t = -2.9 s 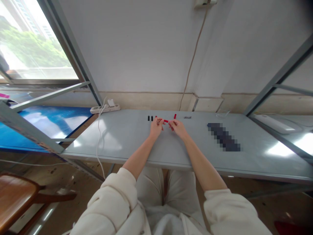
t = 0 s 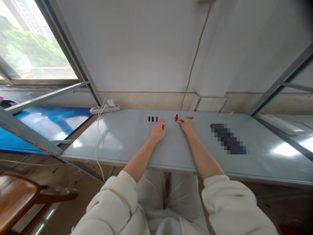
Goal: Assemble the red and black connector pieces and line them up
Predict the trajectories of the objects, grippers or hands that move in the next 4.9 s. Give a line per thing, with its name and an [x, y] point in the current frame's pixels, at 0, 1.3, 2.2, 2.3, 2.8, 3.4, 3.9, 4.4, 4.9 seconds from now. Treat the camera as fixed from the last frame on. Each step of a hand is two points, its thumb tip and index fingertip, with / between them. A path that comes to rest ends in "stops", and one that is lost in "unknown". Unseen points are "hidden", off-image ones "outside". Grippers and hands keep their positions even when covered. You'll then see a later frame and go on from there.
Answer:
small red connector piece: [157, 119] [170, 123] [163, 122] [162, 121] [166, 124] [178, 122] stops
left hand: [165, 125]/[166, 122] [168, 123]/[167, 122] [161, 118]/[162, 123] [160, 118]/[161, 122] [165, 120]/[165, 125] [167, 125]/[168, 127] stops
right hand: [177, 120]/[180, 122] [174, 119]/[175, 127] [170, 123]/[171, 124] [172, 122]/[173, 123] [167, 126]/[167, 126] [177, 124]/[178, 125] [176, 123]/[177, 123] [178, 123]/[179, 123] [179, 122]/[181, 125]

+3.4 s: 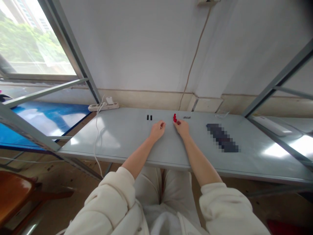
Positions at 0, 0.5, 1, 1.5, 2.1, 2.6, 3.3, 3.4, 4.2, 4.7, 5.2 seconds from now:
small black connector piece: [151, 117] [151, 117] [151, 117] [151, 117] [151, 117] [156, 118] [165, 121] [165, 121] [159, 121] [161, 118] [160, 117]
left hand: [165, 124]/[165, 126] [165, 124]/[166, 127] [165, 125]/[166, 127] [165, 125]/[166, 126] [156, 122]/[153, 114] [155, 119]/[156, 117] [163, 120]/[163, 120] [163, 120]/[163, 121] [156, 117]/[158, 124] [162, 118]/[161, 122] [161, 117]/[161, 118]
right hand: [174, 123]/[175, 124] [174, 122]/[175, 122] [176, 123]/[176, 123] [176, 121]/[178, 124] [174, 122]/[174, 124] [166, 124]/[166, 127] [170, 119]/[170, 126] [170, 119]/[170, 126] [165, 123]/[165, 122] [165, 123]/[164, 123] [164, 125]/[164, 125]

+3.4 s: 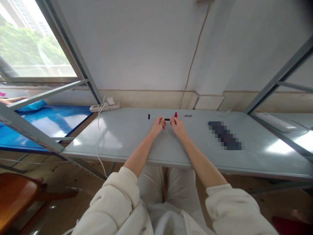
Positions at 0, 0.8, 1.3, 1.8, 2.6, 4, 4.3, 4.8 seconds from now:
small black connector piece: [167, 119] [161, 120] [163, 117] [161, 116] [172, 121] [175, 121] stops
small black connector piece: [149, 116] [149, 116] [149, 116] [149, 116] [149, 116] [149, 116] [148, 116] [162, 118]
left hand: [164, 119]/[165, 120] [158, 116]/[159, 123] [164, 117]/[162, 121] [162, 116]/[162, 117] [173, 123]/[172, 122] [154, 118]/[141, 112] [152, 116]/[147, 114] [162, 118]/[164, 117]
right hand: [171, 118]/[172, 125] [167, 122]/[166, 120] [167, 122]/[166, 122] [166, 124]/[166, 124] [180, 124]/[180, 124] [173, 123]/[176, 127] [169, 122]/[172, 126] [169, 119]/[167, 124]

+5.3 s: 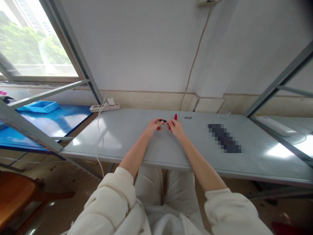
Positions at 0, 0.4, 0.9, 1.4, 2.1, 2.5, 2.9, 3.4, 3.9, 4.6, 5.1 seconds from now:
small black connector piece: [163, 121] [163, 120] [163, 121] [171, 126] [175, 126] [175, 125] [169, 121] [166, 119] [169, 120] [159, 112] [149, 117]
left hand: [164, 121]/[165, 120] [163, 120]/[163, 120] [164, 122]/[164, 121] [173, 129]/[172, 128] [176, 128]/[173, 125] [174, 128]/[175, 125] [167, 122]/[168, 121] [164, 120]/[164, 118] [167, 120]/[166, 119] [163, 113]/[162, 114] [151, 120]/[150, 120]
right hand: [168, 120]/[168, 126] [168, 122]/[167, 122] [167, 125]/[167, 124] [179, 130]/[179, 129] [180, 129]/[180, 128] [180, 128]/[181, 128] [180, 124]/[181, 124] [174, 124]/[174, 123] [172, 122]/[173, 122] [168, 116]/[169, 113] [185, 117]/[183, 115]

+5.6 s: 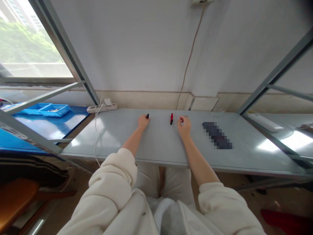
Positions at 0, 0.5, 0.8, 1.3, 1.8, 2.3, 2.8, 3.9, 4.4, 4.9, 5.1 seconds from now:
small black connector piece: [171, 122] [171, 122] [171, 122] [171, 122] [167, 121] [169, 118] [171, 120] [152, 116] stops
left hand: [149, 119]/[148, 119] [150, 120]/[146, 117] [155, 118]/[152, 111] [170, 126]/[173, 121] [169, 121]/[170, 121] [169, 118]/[169, 119] [168, 123]/[172, 118] [144, 119]/[144, 118] [145, 120]/[145, 118] [163, 125]/[167, 120] [169, 126]/[172, 118]
right hand: [180, 120]/[179, 118] [181, 121]/[181, 118] [177, 124]/[179, 123] [175, 126]/[177, 126] [175, 126]/[176, 126] [174, 124]/[174, 125] [172, 124]/[173, 124] [153, 120]/[153, 119] [151, 120]/[152, 119] [173, 116]/[173, 116] [179, 121]/[180, 119]

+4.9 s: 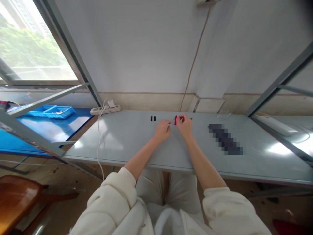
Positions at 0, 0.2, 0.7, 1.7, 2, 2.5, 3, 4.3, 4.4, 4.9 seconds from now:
small red connector piece: [176, 123] [176, 123] [174, 123] [172, 118] [175, 121] [174, 123] [169, 124] [158, 118] stops
left hand: [168, 127]/[171, 123] [173, 128]/[177, 120] [173, 125]/[174, 124] [171, 119]/[173, 117] [173, 123]/[176, 119] [172, 123]/[173, 121] [158, 119]/[158, 119] [166, 125]/[167, 124] [173, 130]/[174, 124] [174, 124]/[176, 120]
right hand: [178, 118]/[177, 118] [184, 123]/[185, 121] [179, 126]/[180, 125] [175, 125]/[175, 125] [175, 124]/[175, 124] [172, 125]/[173, 126] [168, 126]/[168, 126] [179, 118]/[178, 117] [185, 120]/[184, 118] [179, 128]/[178, 124]

